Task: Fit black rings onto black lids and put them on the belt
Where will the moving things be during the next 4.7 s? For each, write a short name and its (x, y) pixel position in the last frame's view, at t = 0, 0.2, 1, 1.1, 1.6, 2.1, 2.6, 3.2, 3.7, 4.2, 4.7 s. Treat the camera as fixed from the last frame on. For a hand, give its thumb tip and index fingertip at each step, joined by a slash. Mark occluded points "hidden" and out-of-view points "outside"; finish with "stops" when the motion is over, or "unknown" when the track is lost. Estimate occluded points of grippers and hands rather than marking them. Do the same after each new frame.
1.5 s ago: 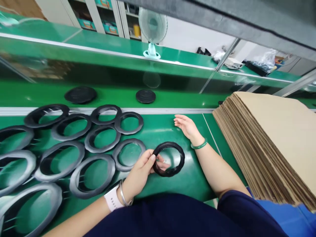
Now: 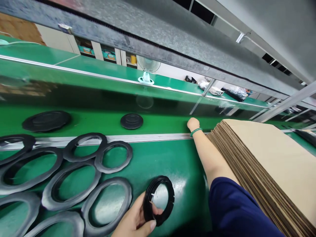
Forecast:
black plastic ring: (159, 200) (159, 200) (153, 192) (151, 191) (149, 190) (150, 190) (149, 191) (148, 192) stops
round black lid: hidden (179, 124) (164, 165) (157, 185) (152, 191) stops
left hand: (154, 219)/(154, 193) (156, 223)/(155, 193) (154, 211)/(148, 201) (155, 211)/(146, 199) (154, 210)/(143, 195) (155, 210)/(142, 199) (154, 211)/(142, 202) (154, 213)/(143, 196) (156, 213)/(143, 195) (156, 214)/(143, 195) (154, 214)/(141, 198)

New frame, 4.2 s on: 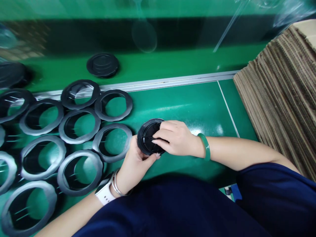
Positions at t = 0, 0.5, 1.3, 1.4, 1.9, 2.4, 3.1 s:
black plastic ring: (152, 137) (151, 138) (152, 137) (152, 138) (152, 140) (153, 141) (156, 144)
round black lid: (153, 138) (152, 138) (152, 138) (152, 138) (152, 140) (153, 141) (156, 144)
left hand: (160, 153)/(148, 140) (159, 153)/(146, 142) (159, 153)/(146, 140) (160, 153)/(146, 139) (159, 153)/(144, 135) (152, 144)/(148, 136) (152, 145)/(148, 140)
right hand: (154, 140)/(156, 139) (154, 141)/(155, 140) (155, 139)/(149, 131) (155, 139)/(148, 132) (156, 127)/(153, 124) (156, 129)/(158, 127) (158, 144)/(157, 132)

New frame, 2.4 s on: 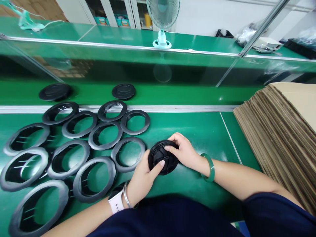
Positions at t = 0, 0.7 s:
right hand: (167, 147)/(169, 145) (167, 161)/(168, 150)

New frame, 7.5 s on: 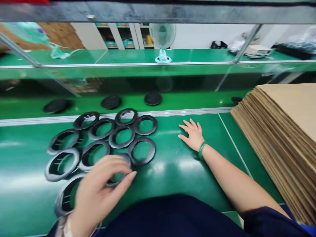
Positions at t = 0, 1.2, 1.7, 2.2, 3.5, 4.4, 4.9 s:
black plastic ring: (142, 151) (167, 152) (162, 148) (159, 148) stops
round black lid: (237, 100) (237, 100) (219, 99) (204, 98) (155, 142) (158, 145) (154, 144)
left hand: (136, 174)/(134, 172) (162, 158)/(162, 146) (161, 157)/(160, 145) (161, 159)/(158, 153) (160, 157)/(153, 147) (161, 159)/(153, 149) (162, 159)/(152, 148)
right hand: (179, 135)/(179, 126) (188, 120)/(189, 113) (220, 98)/(226, 97) (206, 96)/(207, 96) (162, 147)/(156, 147) (161, 147)/(156, 142) (164, 137)/(162, 135)

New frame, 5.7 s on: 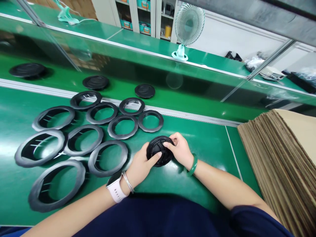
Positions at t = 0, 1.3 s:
black plastic ring: (160, 151) (179, 126)
round black lid: (160, 151) (179, 126)
left hand: (160, 152)/(157, 146) (160, 153)/(157, 132)
right hand: (164, 143)/(169, 141) (183, 124)/(181, 121)

